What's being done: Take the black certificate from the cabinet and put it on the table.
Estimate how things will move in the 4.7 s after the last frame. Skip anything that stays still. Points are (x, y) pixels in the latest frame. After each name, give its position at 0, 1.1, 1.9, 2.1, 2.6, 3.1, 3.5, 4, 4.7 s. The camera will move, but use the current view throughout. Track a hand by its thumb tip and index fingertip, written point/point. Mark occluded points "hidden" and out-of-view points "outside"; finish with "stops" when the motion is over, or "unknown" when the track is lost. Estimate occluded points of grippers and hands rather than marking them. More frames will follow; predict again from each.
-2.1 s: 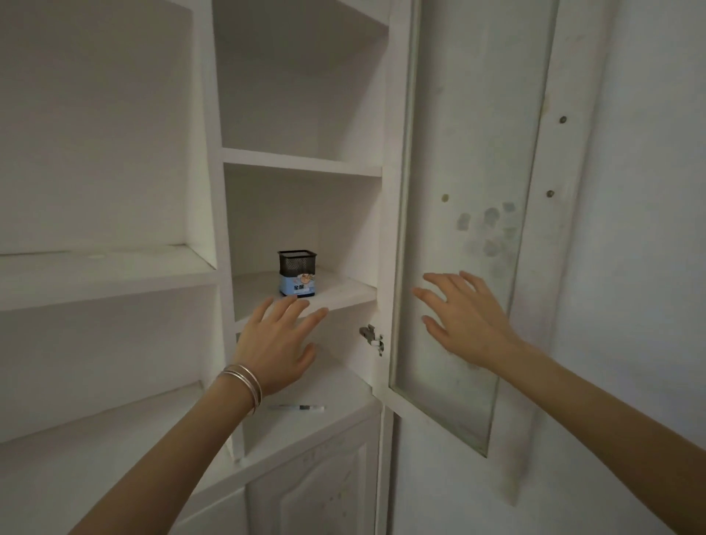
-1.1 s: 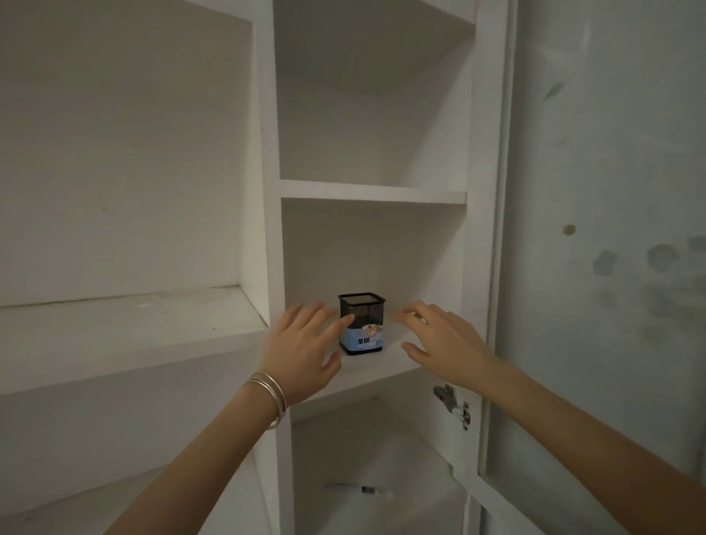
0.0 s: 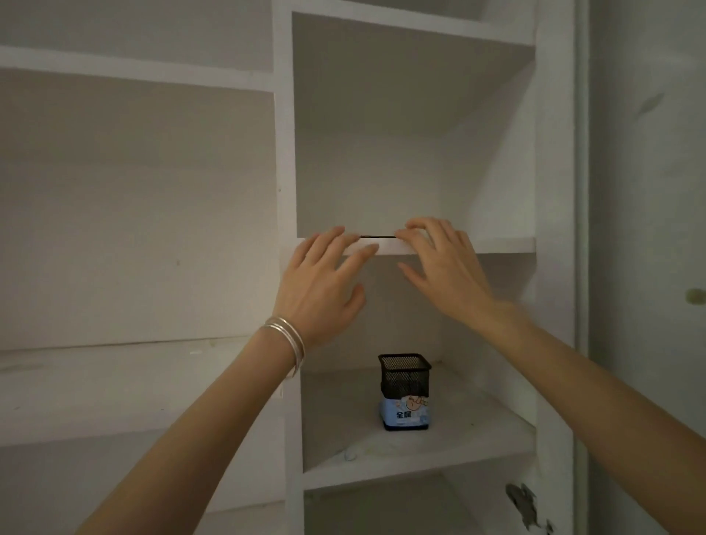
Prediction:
black certificate booklet with gold lettering: (377, 236) (392, 234) (390, 522) outside hidden hidden hidden hidden hidden
left hand: (356, 284)/(365, 247) (360, 259)/(358, 223) (379, 487)/(385, 480) outside unknown
right hand: (402, 265)/(401, 233) (404, 235)/(396, 228) outside/(416, 509) outside unknown

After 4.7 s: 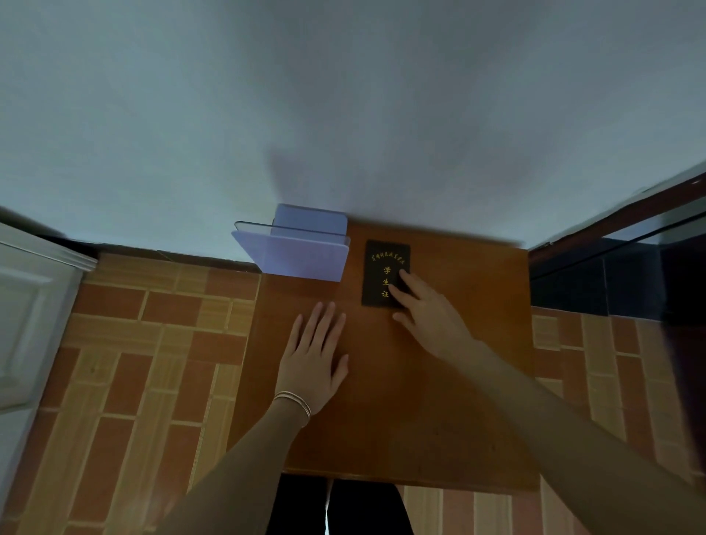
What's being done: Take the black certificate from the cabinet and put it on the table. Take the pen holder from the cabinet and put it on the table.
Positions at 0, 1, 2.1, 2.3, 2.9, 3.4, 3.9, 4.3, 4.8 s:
black certificate booklet with gold lettering: (386, 274) (366, 245) (369, 251) stops
right hand: (392, 310)/(390, 278) (364, 287)/(370, 251) unknown

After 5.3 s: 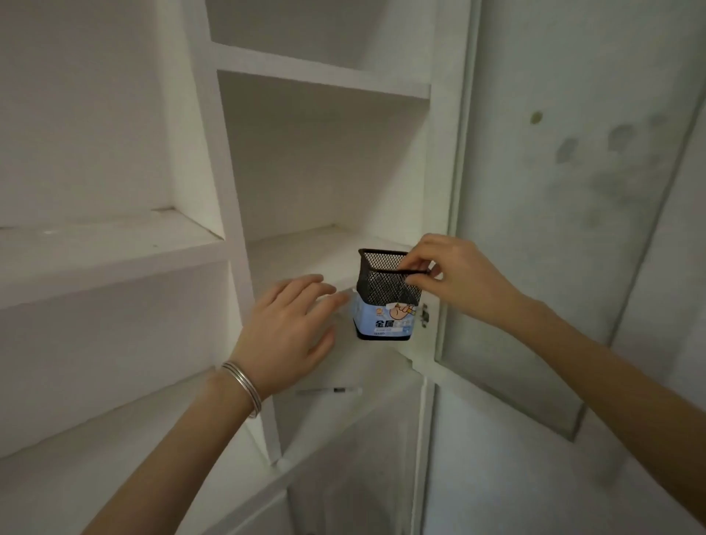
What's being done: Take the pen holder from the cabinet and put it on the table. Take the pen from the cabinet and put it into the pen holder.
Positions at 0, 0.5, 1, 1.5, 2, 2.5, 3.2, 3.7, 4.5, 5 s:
black mesh pen holder with blue label: (387, 295) outside hidden hidden outside outside outside outside outside outside
left hand: (328, 325)/(336, 300) outside outside unknown
right hand: (407, 280)/(399, 269) outside unknown

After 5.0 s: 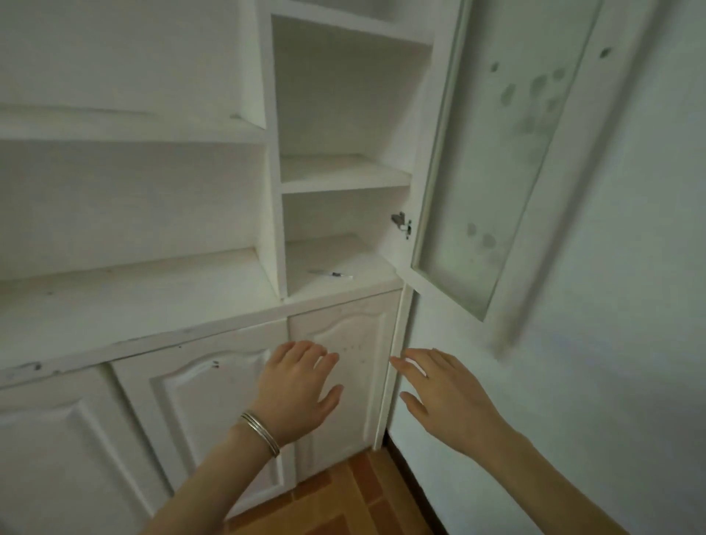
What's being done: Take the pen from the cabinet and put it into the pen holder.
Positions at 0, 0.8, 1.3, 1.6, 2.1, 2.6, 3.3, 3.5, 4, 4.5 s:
white pen with black band: (331, 274) (331, 274) (331, 274) (326, 272) (330, 269) (373, 349) outside outside outside outside
left hand: (340, 386)/(331, 368) (284, 285)/(291, 272) (282, 264)/(290, 252) (279, 262)/(290, 252) (281, 267)/(290, 259) (308, 342)/(321, 336) outside outside outside outside
right hand: (404, 391)/(397, 366) (338, 283)/(333, 269) (341, 271)/(334, 263) (339, 273)/(331, 269) (339, 271)/(336, 268) (381, 350)/(379, 349) outside outside outside outside

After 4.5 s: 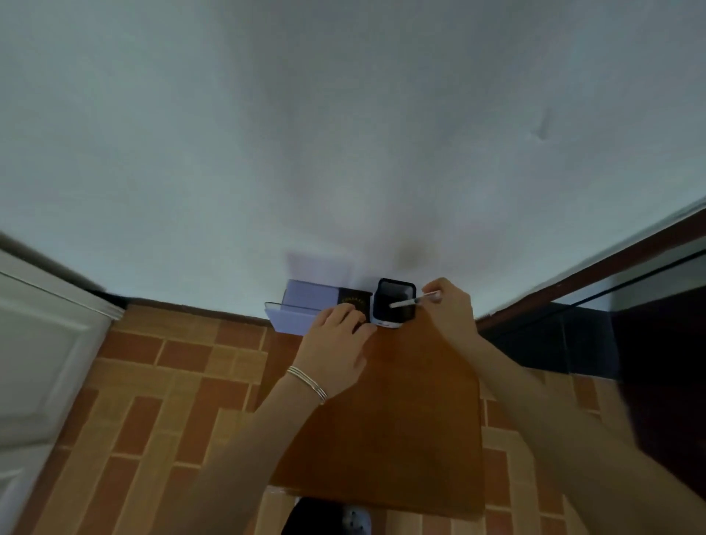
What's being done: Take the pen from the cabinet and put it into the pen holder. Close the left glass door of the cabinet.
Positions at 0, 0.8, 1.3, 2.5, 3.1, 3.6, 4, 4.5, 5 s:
white pen with black band: (415, 300) (396, 293) (406, 301) hidden hidden hidden hidden hidden hidden
left hand: (358, 365)/(366, 334) (353, 350)/(365, 325) (350, 306)/(354, 275) unknown
right hand: (426, 294)/(426, 293) (412, 291)/(415, 279) (425, 294)/(422, 250) unknown

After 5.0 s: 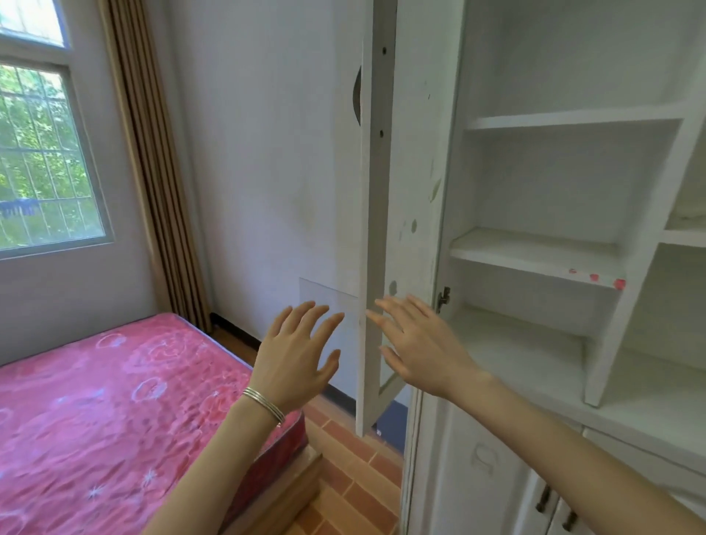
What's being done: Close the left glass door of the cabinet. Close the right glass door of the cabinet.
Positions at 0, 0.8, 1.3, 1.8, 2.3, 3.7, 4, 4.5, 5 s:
white-framed glass cabinet door with stickers: (406, 182) (409, 186) (499, 194) (542, 185) (539, 187) (568, 317) hidden hidden hidden
left hand: (339, 349)/(335, 321) (324, 310)/(332, 296) (426, 334)/(441, 319) (527, 335)/(545, 310) (534, 327)/(551, 304) outside outside unknown
right hand: (384, 346)/(376, 311) (371, 289)/(374, 285) (529, 314)/(528, 308) (623, 309)/(633, 286) (611, 321)/(631, 278) outside outside unknown

